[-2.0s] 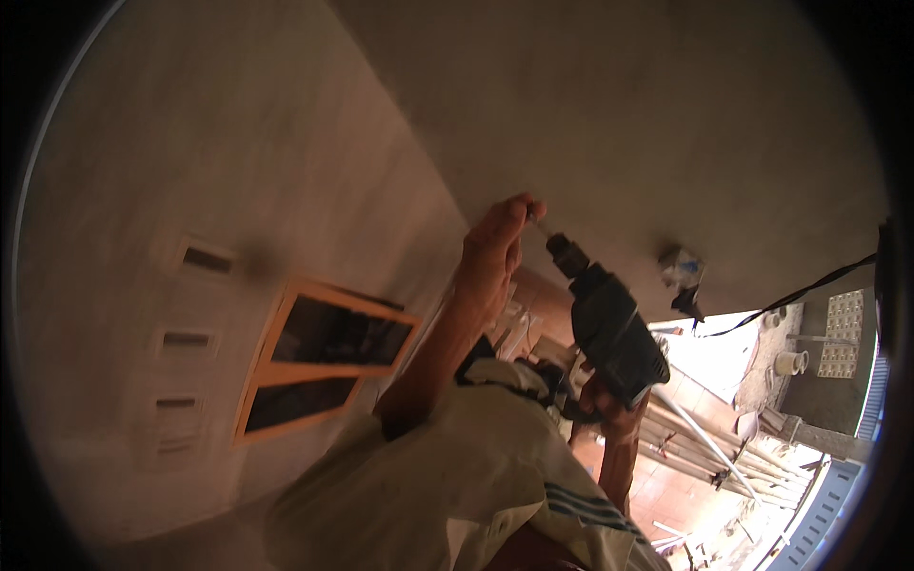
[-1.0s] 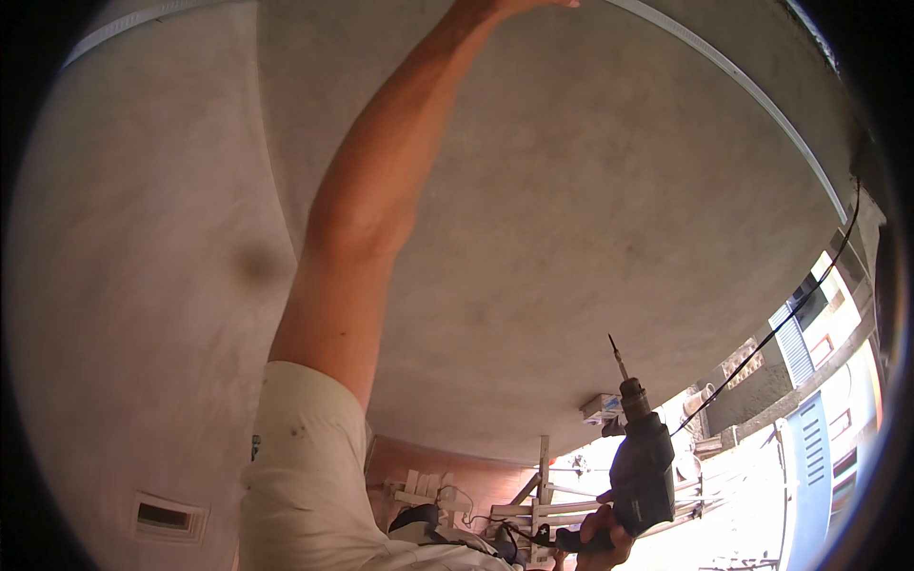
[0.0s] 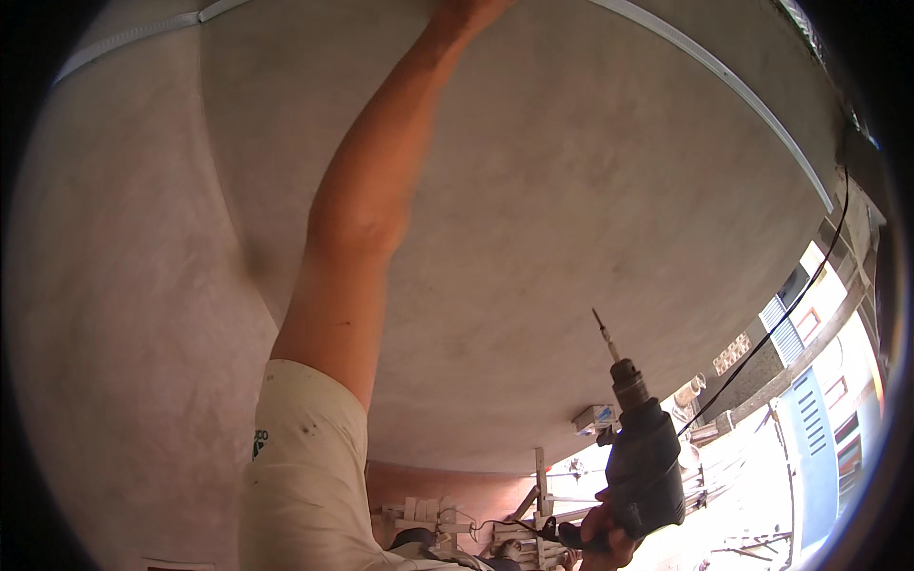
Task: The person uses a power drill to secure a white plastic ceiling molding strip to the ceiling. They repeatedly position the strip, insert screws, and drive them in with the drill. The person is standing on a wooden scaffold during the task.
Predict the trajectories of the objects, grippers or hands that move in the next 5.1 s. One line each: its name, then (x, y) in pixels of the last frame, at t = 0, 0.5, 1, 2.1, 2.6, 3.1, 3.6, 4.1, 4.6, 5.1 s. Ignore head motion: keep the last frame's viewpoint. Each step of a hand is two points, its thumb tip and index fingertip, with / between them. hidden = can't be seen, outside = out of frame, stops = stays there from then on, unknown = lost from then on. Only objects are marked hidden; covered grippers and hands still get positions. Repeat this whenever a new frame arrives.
black corded power drill: (643, 460) (745, 266) (745, 60) outside outside (759, 14) outside (673, 62) (669, 281) (675, 300)
small black screw: (597, 315) (593, 71) hidden hidden hidden hidden hidden hidden (577, 149) (577, 163)
left hand: outside outside outside/(692, 74) unknown
right hand: (616, 513)/(618, 486) (717, 410)/(741, 366) (756, 163)/(759, 135) outside unknown

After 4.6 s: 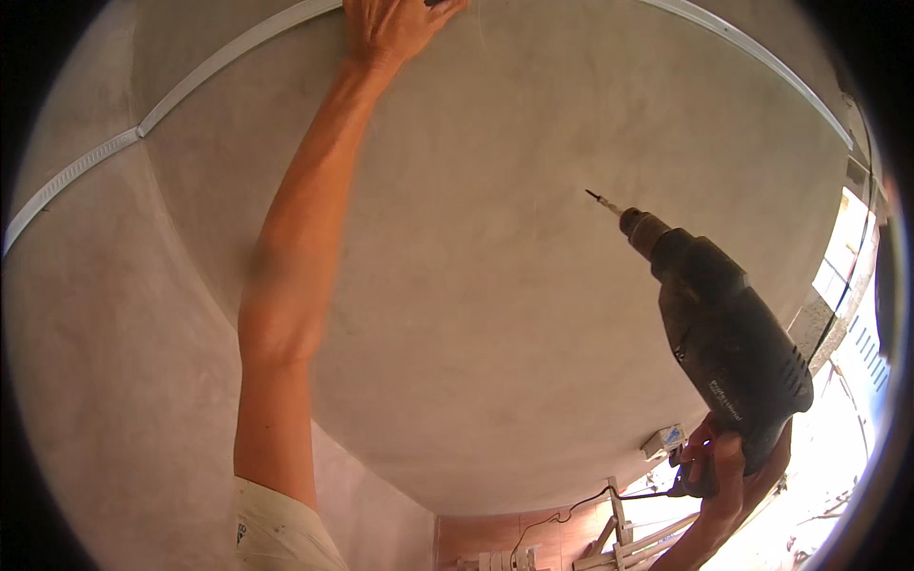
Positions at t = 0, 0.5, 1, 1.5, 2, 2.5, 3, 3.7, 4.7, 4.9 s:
black corded power drill: (728, 335) (734, 343) (800, 181) (772, 66) (802, 137) (793, 127) (799, 120) (811, 113) (804, 123) (812, 125)
small black screw: (593, 194) (595, 204) (612, 38) hidden hidden hidden hidden hidden hidden hidden
right hand: (732, 430)/(752, 390) (750, 425)/(756, 391) (825, 309)/(800, 303) (759, 67)/(750, 88) outside/(748, 22) outside/(729, 9) outside outside/(727, 7) outside/(737, 22) outside/(744, 30)

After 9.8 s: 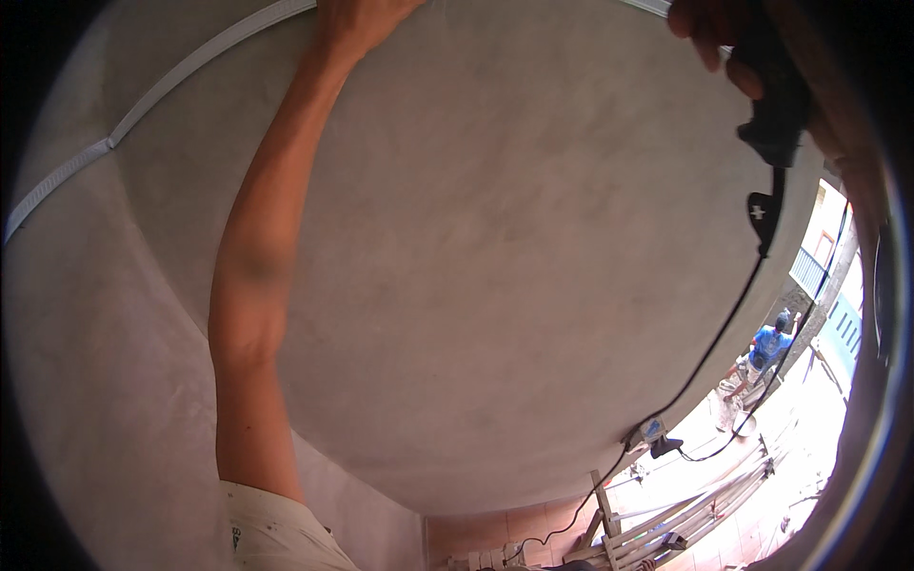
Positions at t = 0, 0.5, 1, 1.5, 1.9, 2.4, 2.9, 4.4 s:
black corded power drill: hidden (763, 269) (548, 566) outside outside outside outside hidden
left hand: outside outside (419, 484)/(425, 479) (440, 538)/(442, 528) (445, 547)/(448, 535) (422, 563)/(434, 527) (411, 566)/(409, 532) (411, 89)/(518, 48)

